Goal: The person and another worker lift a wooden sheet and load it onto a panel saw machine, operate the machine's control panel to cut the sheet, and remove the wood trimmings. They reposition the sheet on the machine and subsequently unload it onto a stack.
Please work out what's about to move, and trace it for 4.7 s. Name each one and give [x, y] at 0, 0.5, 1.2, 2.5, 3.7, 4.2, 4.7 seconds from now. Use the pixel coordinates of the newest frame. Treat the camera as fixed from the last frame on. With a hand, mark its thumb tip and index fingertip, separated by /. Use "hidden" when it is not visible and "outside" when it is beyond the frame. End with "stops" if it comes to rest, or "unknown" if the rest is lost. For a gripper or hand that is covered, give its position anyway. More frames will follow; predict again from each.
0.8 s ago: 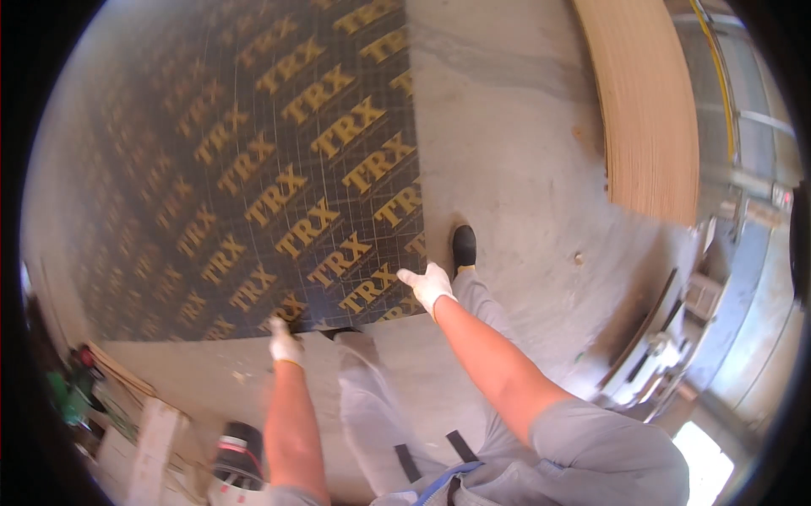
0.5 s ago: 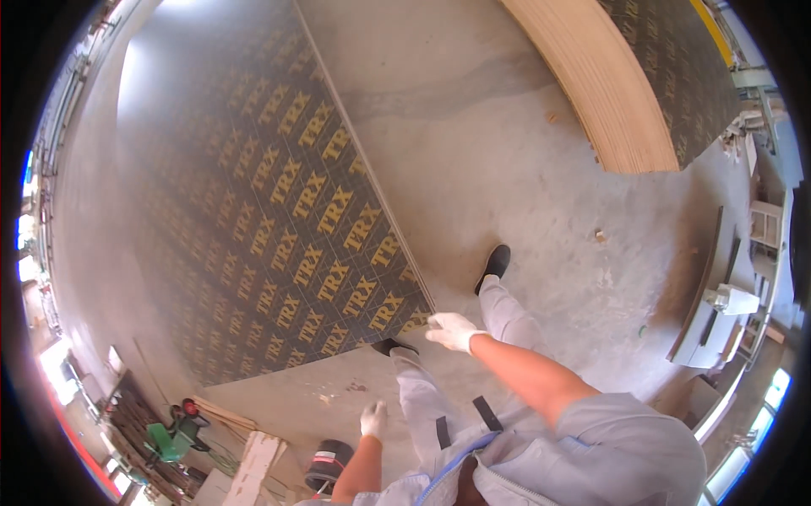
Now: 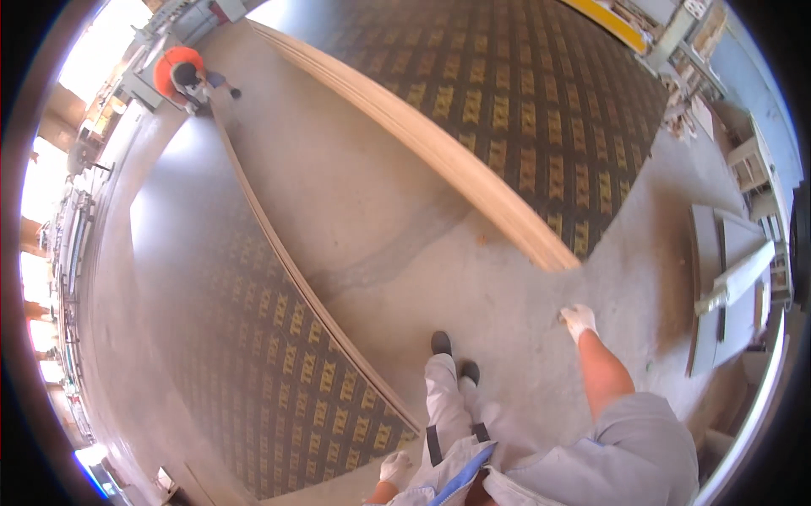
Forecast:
dark TRX-printed plywood sheet: [507, 95] [479, 74] [473, 93] [414, 126] [430, 25] [453, 12] [448, 14]
left hand: [404, 453]/[407, 454] [380, 335]/[380, 345] [383, 325]/[380, 334] [412, 377]/[421, 385] [428, 231]/[440, 229] [426, 216]/[453, 223] [423, 199]/[442, 212]
right hand: [562, 311]/[564, 312] [566, 248]/[570, 253] [570, 249]/[564, 264] [501, 241]/[505, 248] [615, 186]/[617, 197] [596, 186]/[598, 201] [595, 167]/[584, 170]

